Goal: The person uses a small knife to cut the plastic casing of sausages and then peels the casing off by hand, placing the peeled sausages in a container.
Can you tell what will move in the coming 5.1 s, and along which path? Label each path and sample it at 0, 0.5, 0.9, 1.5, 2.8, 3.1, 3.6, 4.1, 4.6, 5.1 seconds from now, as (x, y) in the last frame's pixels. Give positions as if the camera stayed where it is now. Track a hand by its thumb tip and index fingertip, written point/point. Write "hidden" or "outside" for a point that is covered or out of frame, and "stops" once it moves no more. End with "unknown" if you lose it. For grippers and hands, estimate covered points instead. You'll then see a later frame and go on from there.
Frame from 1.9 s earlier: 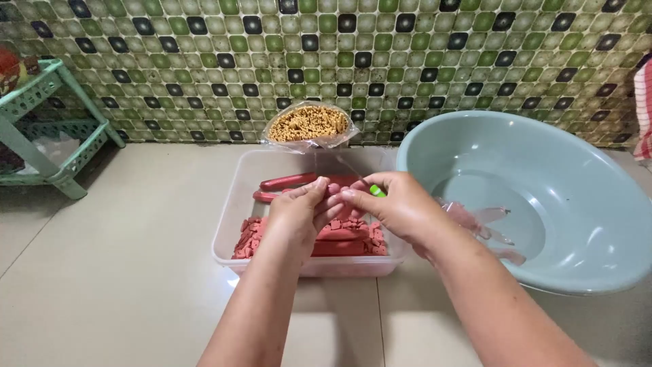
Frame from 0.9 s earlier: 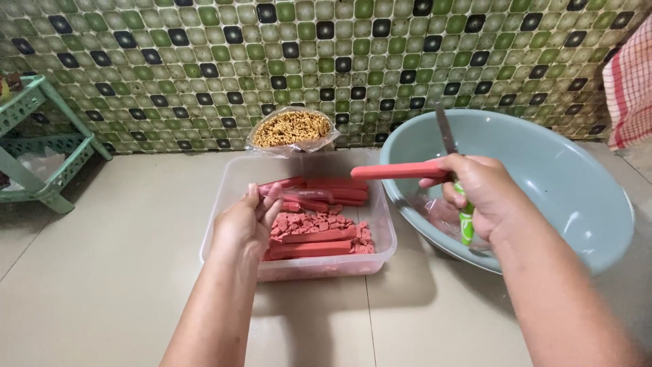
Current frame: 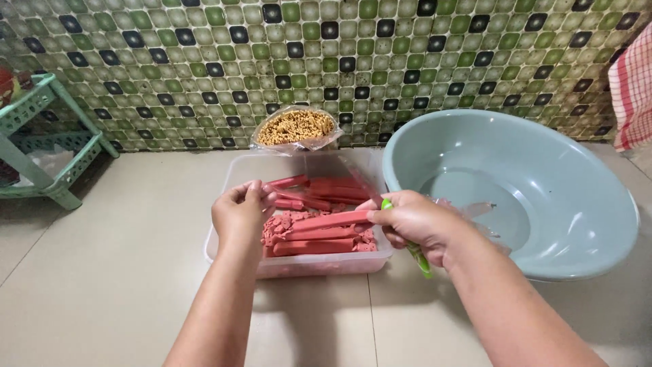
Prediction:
small knife with green handle: (389, 209) (373, 193) (381, 174) (477, 150) (397, 185) (360, 199) (353, 200) (353, 192) (341, 186) (355, 201)
red sausage: (332, 219) (328, 234) (328, 234) (334, 234) (320, 235) stops
red sausage: (284, 204) (284, 204) (284, 204) (284, 204) (284, 204) (284, 204) (270, 180) (265, 141) (270, 150) (303, 165)
clear pinkish sausage casing: (270, 192) (312, 203) (340, 190) (452, 172) hidden (445, 212) stops
left hand: (257, 182)/(260, 185) (300, 191)/(303, 192) (339, 175)/(343, 176) (335, 233)/(338, 228) (292, 210)/(295, 203) (279, 215)/(281, 203) (260, 211)/(264, 202) (290, 205)/(280, 203) (310, 168)/(319, 155) (314, 182)/(318, 167)
right hand: (365, 216)/(359, 216) (352, 207)/(351, 192) (349, 197)/(346, 182) (456, 157)/(449, 164) (379, 194)/(384, 189) (349, 206)/(356, 203) (344, 203)/(348, 206) (343, 196)/(345, 197) (333, 184)/(322, 167) (350, 204)/(337, 185)

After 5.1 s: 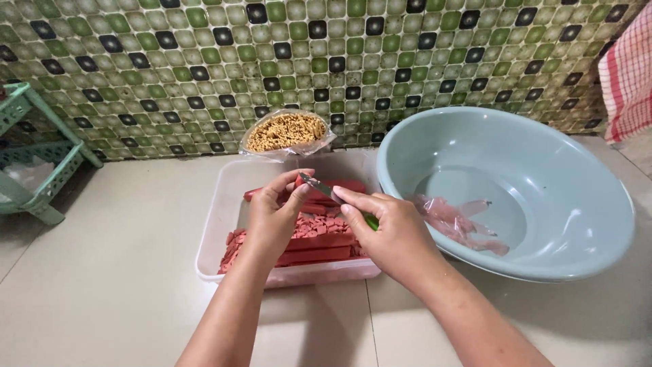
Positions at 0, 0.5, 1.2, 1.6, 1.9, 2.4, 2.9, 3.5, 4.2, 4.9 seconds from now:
small knife with green handle: (351, 207) (358, 212) (351, 210) (347, 202) (342, 201) (340, 201) (343, 199) (357, 214) (412, 191) (473, 170)
red sausage: (298, 194) (297, 194) (294, 196) (315, 203) (318, 198) (317, 199) (316, 198) (301, 185) (274, 193) (279, 191)
thin strip of sausage casing: hidden hidden hidden hidden hidden hidden hidden (328, 188) (352, 176) (452, 146)
left hand: (308, 188)/(311, 172) (308, 190)/(309, 176) (313, 194)/(310, 180) (329, 205)/(326, 191) (331, 203)/(326, 185) (326, 204)/(325, 195) (315, 195)/(325, 194) (312, 183)/(307, 176) (231, 189)/(245, 183) (234, 190)/(249, 185)
right hand: (347, 210)/(332, 191) (353, 218)/(336, 199) (346, 210)/(331, 193) (342, 201)/(328, 183) (341, 195)/(332, 187) (339, 193)/(325, 187) (337, 196)/(330, 185) (347, 195)/(339, 187) (406, 169)/(395, 165) (469, 150)/(463, 150)

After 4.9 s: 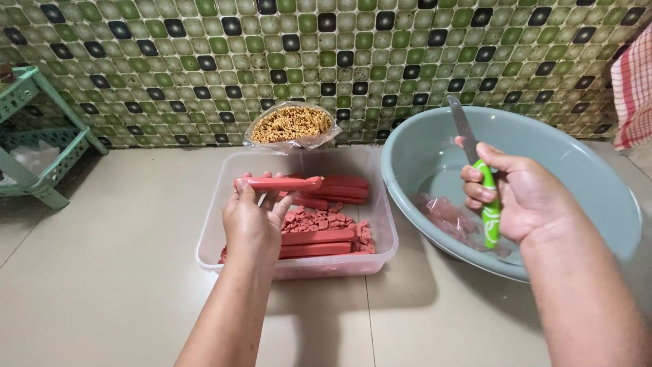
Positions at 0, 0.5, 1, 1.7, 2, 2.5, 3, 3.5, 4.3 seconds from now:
small knife with green handle: (479, 170) (521, 159) (487, 193) (361, 176) (360, 178) (364, 173) (383, 174) (387, 171) (373, 184)
red sausage: (282, 183) (287, 186) (302, 190) (341, 196) (334, 197) (336, 186) (346, 194) (349, 196) (341, 204)
thin strip of sausage casing: (458, 145) (513, 152) hidden hidden hidden hidden hidden hidden hidden
left hand: (237, 181)/(252, 177) (242, 179)/(257, 176) (268, 173)/(279, 168) (343, 172)/(344, 158) (337, 176)/(339, 162) (342, 176)/(346, 159) (360, 192)/(351, 160) (353, 191)/(350, 160) (342, 190)/(345, 167)
right hand: (476, 150)/(470, 150) (526, 157)/(512, 145) (482, 184)/(482, 195) (355, 167)/(341, 166) (356, 169)/(341, 165) (360, 165)/(344, 165) (345, 176)/(345, 175) (360, 176)/(357, 182) (364, 196)/(363, 195)

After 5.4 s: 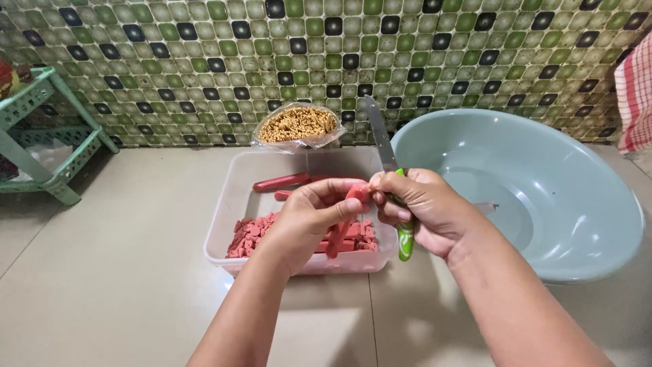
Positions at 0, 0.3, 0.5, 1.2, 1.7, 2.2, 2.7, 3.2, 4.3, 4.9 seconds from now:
small knife with green handle: (394, 177) (390, 175) (393, 171) (398, 165) (374, 187) (375, 187) (377, 185) (379, 188) (363, 193) (374, 199)
red sausage: (345, 218) (339, 211) (348, 195) (357, 182) (303, 166) (307, 171) (308, 172) (310, 173) (337, 208) (345, 215)
left hand: (365, 205)/(365, 186) (367, 205)/(349, 163) (374, 205)/(355, 162) (374, 178)/(374, 172) (316, 164)/(310, 153) (324, 172)/(314, 157) (332, 177)/(323, 156) (328, 177)/(324, 154) (345, 191)/(306, 135) (341, 202)/(304, 145)
right hand: (372, 189)/(374, 192) (360, 169)/(367, 184) (364, 170)/(364, 176) (373, 163)/(374, 174) (376, 181)/(370, 216) (379, 184)/(373, 215) (376, 181)/(395, 222) (375, 180)/(387, 222) (355, 172)/(339, 177) (364, 177)/(346, 183)

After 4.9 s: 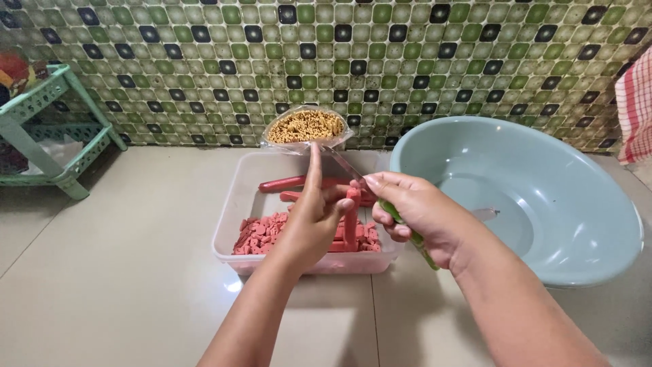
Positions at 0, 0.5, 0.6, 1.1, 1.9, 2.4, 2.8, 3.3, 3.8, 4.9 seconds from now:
small knife with green handle: (379, 201) (386, 203) (386, 202) (386, 188) (380, 190) (377, 192) (371, 191) (368, 188) (376, 189) (541, 146)
red sausage: (350, 215) (350, 216) (349, 217) (343, 217) (343, 219) (346, 220) (345, 217) (345, 204) (328, 200) (281, 192)
thin strip of sausage casing: hidden hidden hidden hidden hidden hidden hidden (348, 188) (347, 191) (480, 167)
left hand: (347, 203)/(313, 146) (347, 198)/(321, 152) (346, 194)/(321, 152) (344, 191)/(340, 156) (345, 193)/(354, 176) (350, 191)/(352, 186) (343, 187)/(343, 193) (340, 179)/(353, 189) (287, 174)/(306, 173) (241, 190)/(242, 184)
right hand: (370, 178)/(352, 184) (375, 180)/(358, 188) (369, 167)/(353, 186) (347, 189)/(353, 180) (353, 190)/(351, 184) (366, 191)/(359, 193) (354, 195)/(348, 199) (351, 192)/(348, 195) (360, 185)/(358, 187) (514, 140)/(518, 151)

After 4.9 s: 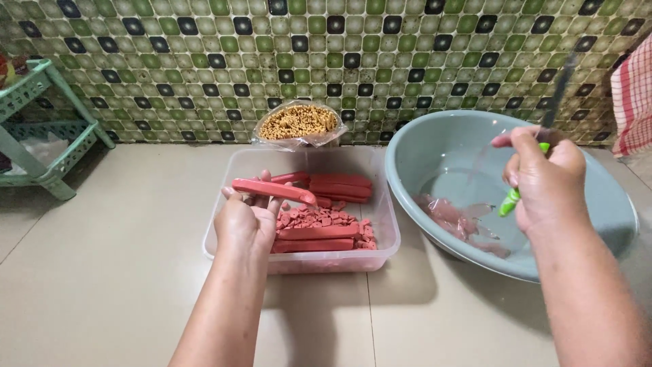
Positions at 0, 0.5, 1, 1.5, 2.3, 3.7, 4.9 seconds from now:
small knife with green handle: (541, 141) (511, 179) (437, 166) (386, 177) (486, 151) (600, 169) (415, 183)
red sausage: (275, 191) (298, 200) (342, 209) (362, 223) (418, 163) (524, 155) (346, 208)
thin strip of sausage casing: (479, 163) (476, 211) hidden hidden hidden hidden hidden
clear pinkish sausage casing: hidden hidden hidden (349, 186) (342, 186) (477, 224) hidden
left hand: (234, 189)/(235, 182) (252, 191)/(271, 186) (306, 173)/(323, 179) (351, 169)/(355, 178) (313, 183)/(317, 191) (471, 219)/(482, 216) (337, 206)/(336, 206)
right hand: (513, 135)/(518, 147) (483, 192)/(486, 196) (399, 174)/(395, 172) (352, 194)/(350, 181) (450, 145)/(449, 142) (572, 144)/(580, 152) (379, 188)/(386, 187)

